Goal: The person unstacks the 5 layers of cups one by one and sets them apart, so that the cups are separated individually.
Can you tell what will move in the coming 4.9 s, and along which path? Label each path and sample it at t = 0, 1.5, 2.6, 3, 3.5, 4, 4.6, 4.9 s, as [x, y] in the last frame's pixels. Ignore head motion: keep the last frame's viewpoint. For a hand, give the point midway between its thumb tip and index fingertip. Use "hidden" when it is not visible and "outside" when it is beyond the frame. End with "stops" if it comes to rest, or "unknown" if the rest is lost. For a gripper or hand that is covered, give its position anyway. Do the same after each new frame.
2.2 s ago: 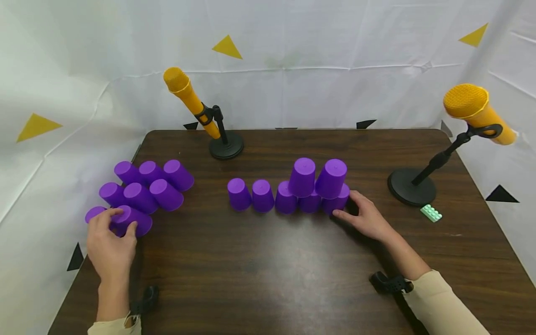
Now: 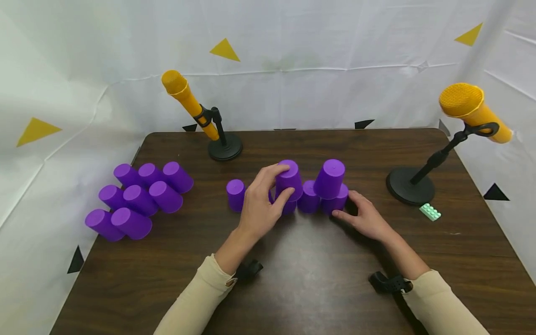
purple plastic cup: [289, 181] [158, 219] stops
purple plastic cup: [330, 179] [330, 179] [330, 179] [330, 179] [331, 178] [330, 179] [227, 173] [198, 178]
left hand: [292, 178] [163, 216] [247, 195] [318, 188] [334, 176] [333, 177] [234, 171] [204, 174]

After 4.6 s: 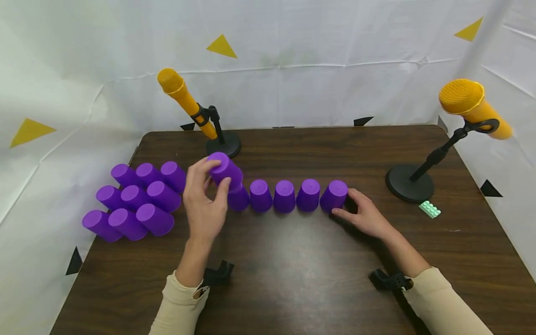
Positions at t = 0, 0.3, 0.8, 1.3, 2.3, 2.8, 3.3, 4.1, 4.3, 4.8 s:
purple plastic cup: [225, 172] [196, 177] [200, 177] stops
purple plastic cup: [238, 198] [238, 198] [238, 198] [238, 198] [237, 194] [238, 194] [220, 199] [192, 199] stops
left hand: [232, 171] [202, 174] [205, 173] [206, 173] [238, 188] [241, 191] [222, 194] [194, 195] [192, 196] [217, 189]

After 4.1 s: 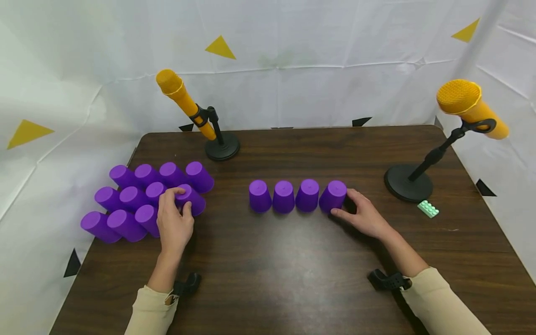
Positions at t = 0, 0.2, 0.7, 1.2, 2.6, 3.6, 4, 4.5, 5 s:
purple plastic cup: [260, 196] [260, 196] [260, 196] [261, 196] [181, 223] stops
left hand: [193, 196] [191, 197] [216, 190] [267, 192] [187, 220] [176, 215] [247, 214] [287, 195] [288, 194]

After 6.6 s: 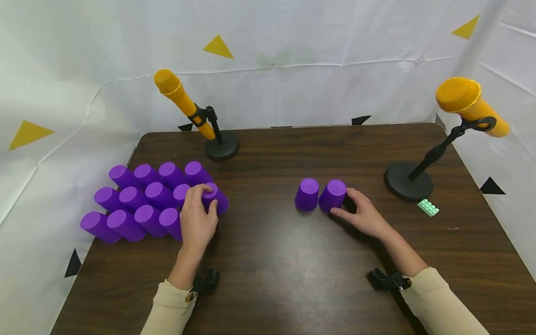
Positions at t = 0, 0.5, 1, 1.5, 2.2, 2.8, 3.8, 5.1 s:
purple plastic cup: [307, 195] [307, 195] [307, 195] [307, 193] [283, 204] [210, 222] stops
purple plastic cup: [332, 195] [332, 195] [332, 195] [332, 195] [332, 195] [332, 195] [333, 195] [239, 174]
left hand: [219, 194] [234, 185] [306, 199] [312, 193] [286, 201] [215, 219] [211, 219] [210, 220]

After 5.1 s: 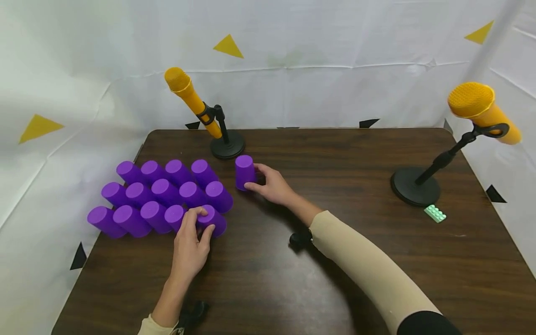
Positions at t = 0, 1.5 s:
purple plastic cup: [245, 173] [233, 174]
right hand: [251, 175] [239, 175]

